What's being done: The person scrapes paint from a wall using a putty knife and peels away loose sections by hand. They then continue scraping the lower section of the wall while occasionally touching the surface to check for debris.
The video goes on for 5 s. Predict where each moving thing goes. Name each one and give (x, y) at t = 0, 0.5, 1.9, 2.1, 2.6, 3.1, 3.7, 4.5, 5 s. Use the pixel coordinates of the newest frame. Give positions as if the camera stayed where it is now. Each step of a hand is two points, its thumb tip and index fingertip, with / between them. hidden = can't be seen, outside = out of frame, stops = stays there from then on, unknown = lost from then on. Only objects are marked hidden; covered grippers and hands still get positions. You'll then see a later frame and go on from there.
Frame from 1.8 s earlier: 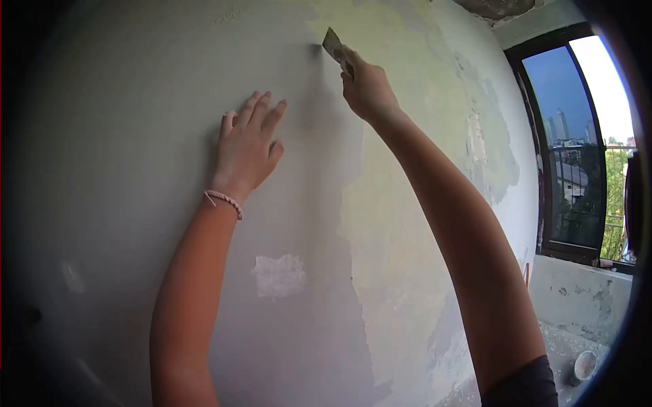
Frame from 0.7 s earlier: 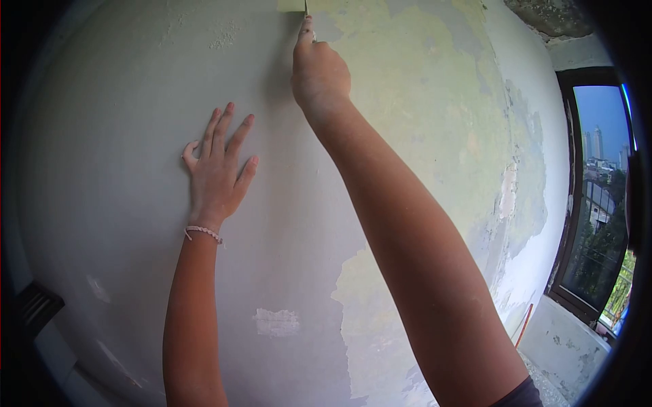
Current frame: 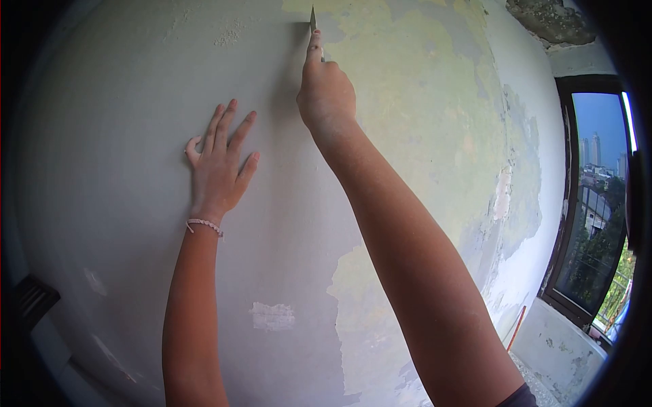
metal putty knife: (315, 32) (316, 55) (321, 142) (322, 152) (326, 185) (331, 218) (332, 247) (335, 295) (340, 312)
right hand: (317, 86)/(322, 35) (322, 118)/(323, 60) (324, 211)/(323, 153) (326, 220)/(324, 164) (329, 245)/(326, 196) (334, 268)/(331, 227) (337, 289)/(333, 254) (337, 323)/(340, 301) (334, 336)/(351, 311)

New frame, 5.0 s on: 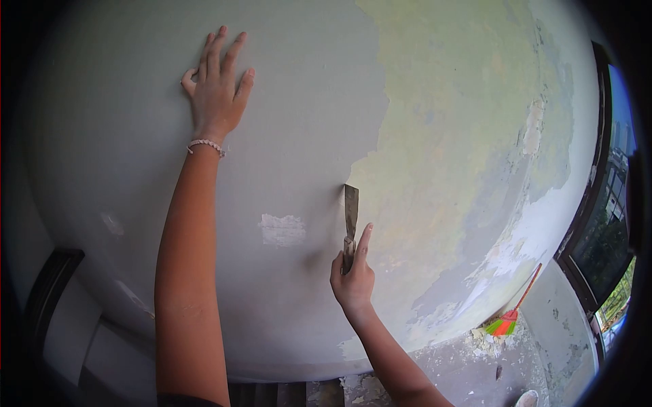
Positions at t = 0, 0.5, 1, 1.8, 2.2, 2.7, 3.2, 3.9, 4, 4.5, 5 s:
metal putty knife: (350, 228) (386, 273) (384, 233) (371, 202) (371, 200) (369, 178) (372, 156) (371, 166) (365, 161) (369, 158) (369, 173)
right hand: (343, 255)/(361, 228) (370, 275)/(374, 275) (370, 248)/(373, 220) (357, 216)/(354, 185) (356, 210)/(355, 177) (355, 193)/(352, 160) (354, 168)/(354, 135) (354, 183)/(354, 150) (356, 178)/(362, 144) (354, 176)/(363, 146) (357, 190)/(362, 160)

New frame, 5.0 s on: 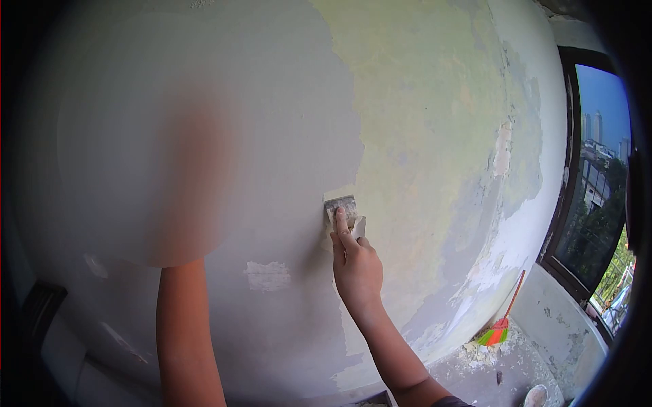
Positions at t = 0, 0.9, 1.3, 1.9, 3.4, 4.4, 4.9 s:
metal putty knife: (345, 221) (373, 206) (374, 209) (338, 204) (353, 173) (347, 186) (340, 194)
right hand: (335, 237)/(338, 209) (369, 225)/(355, 199) (371, 229)/(357, 206) (329, 222)/(323, 193) (339, 189)/(334, 158) (335, 204)/(329, 176) (327, 209)/(322, 179)

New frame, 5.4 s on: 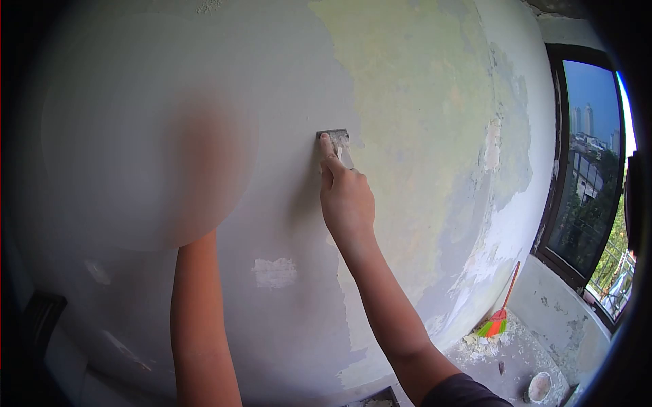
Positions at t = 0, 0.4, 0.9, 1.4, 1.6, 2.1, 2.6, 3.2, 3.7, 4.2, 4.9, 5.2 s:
metal putty knife: (339, 152) (347, 162) (356, 131) (378, 156) (380, 156) (367, 143) (373, 129) (374, 125) (363, 133) (354, 149) (384, 223) (409, 244)
large gray paint flake: hidden hidden hidden hidden hidden hidden hidden (346, 127) (333, 122) (341, 128) (351, 128) (350, 113)
left hand: (225, 125)/(223, 96) (222, 125)/(221, 96) (221, 124)/(217, 99) (221, 128)/(217, 103) (220, 124)/(217, 101) (218, 126)/(212, 102) (214, 130)/(210, 106) (212, 133)/(209, 107) (214, 133)/(209, 108) (211, 134)/(207, 111) (336, 157)/(343, 116) (347, 120)/(344, 114)
right hand: (327, 169)/(324, 143) (335, 179)/(333, 157) (352, 153)/(340, 129) (378, 177)/(362, 157) (378, 176)/(362, 157) (363, 163)/(348, 144) (380, 151)/(363, 141) (376, 146)/(364, 130) (362, 155)/(344, 131) (344, 173)/(341, 144) (373, 232)/(382, 203) (402, 253)/(405, 230)

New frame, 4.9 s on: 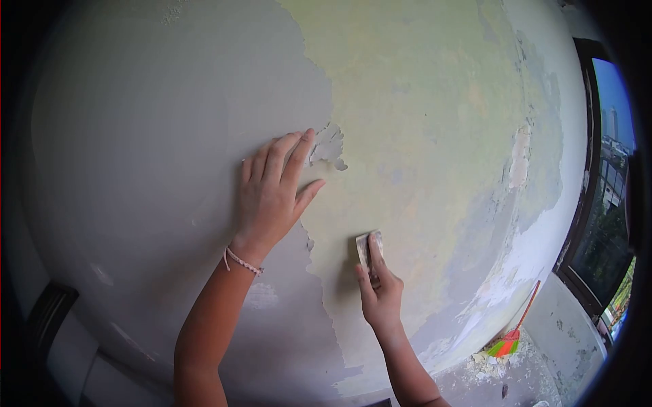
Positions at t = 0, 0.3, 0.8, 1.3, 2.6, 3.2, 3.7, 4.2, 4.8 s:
metal putty knife: (372, 258) (406, 279) (428, 355) outside outside outside (380, 383) (366, 368) (371, 369)
large gray paint flake: (327, 146) (324, 127) (355, 330) hidden hidden hidden hidden hidden hidden
left hand: (312, 181)/(311, 133) (321, 135)/(315, 128) (345, 325)/(342, 316) outside outside outside (295, 379)/(299, 379) (283, 366)/(300, 368) (282, 366)/(299, 370)
right hand: (358, 267)/(372, 235) (396, 288)/(404, 262) (428, 356)/(434, 343) outside outside outside (387, 389)/(391, 394) (370, 372)/(375, 375) (377, 373)/(382, 378)

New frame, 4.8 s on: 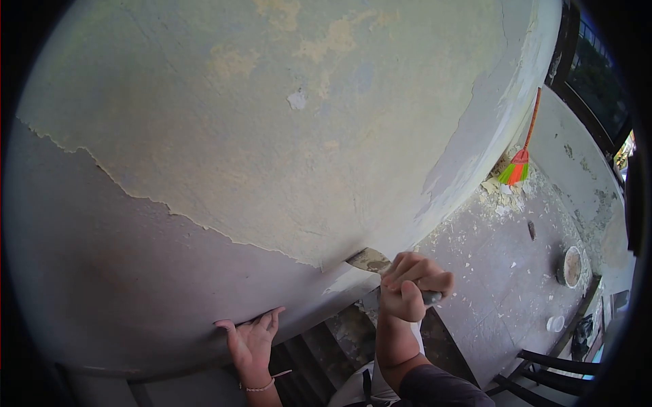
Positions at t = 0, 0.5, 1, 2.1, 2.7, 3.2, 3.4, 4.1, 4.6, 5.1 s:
metal putty knife: (385, 271) (393, 280) (406, 276) (379, 273) (381, 284) (360, 284) (377, 287) (375, 276) (371, 281) (389, 293)
right hand: (407, 279)/(420, 286) (429, 306)/(442, 310) (433, 283)/(447, 286) (412, 284)/(432, 287) (408, 293)/(427, 296) (358, 291)/(383, 302) (393, 301)/(415, 315) (396, 276)/(416, 284) (377, 284)/(394, 290) (395, 297)/(416, 310)

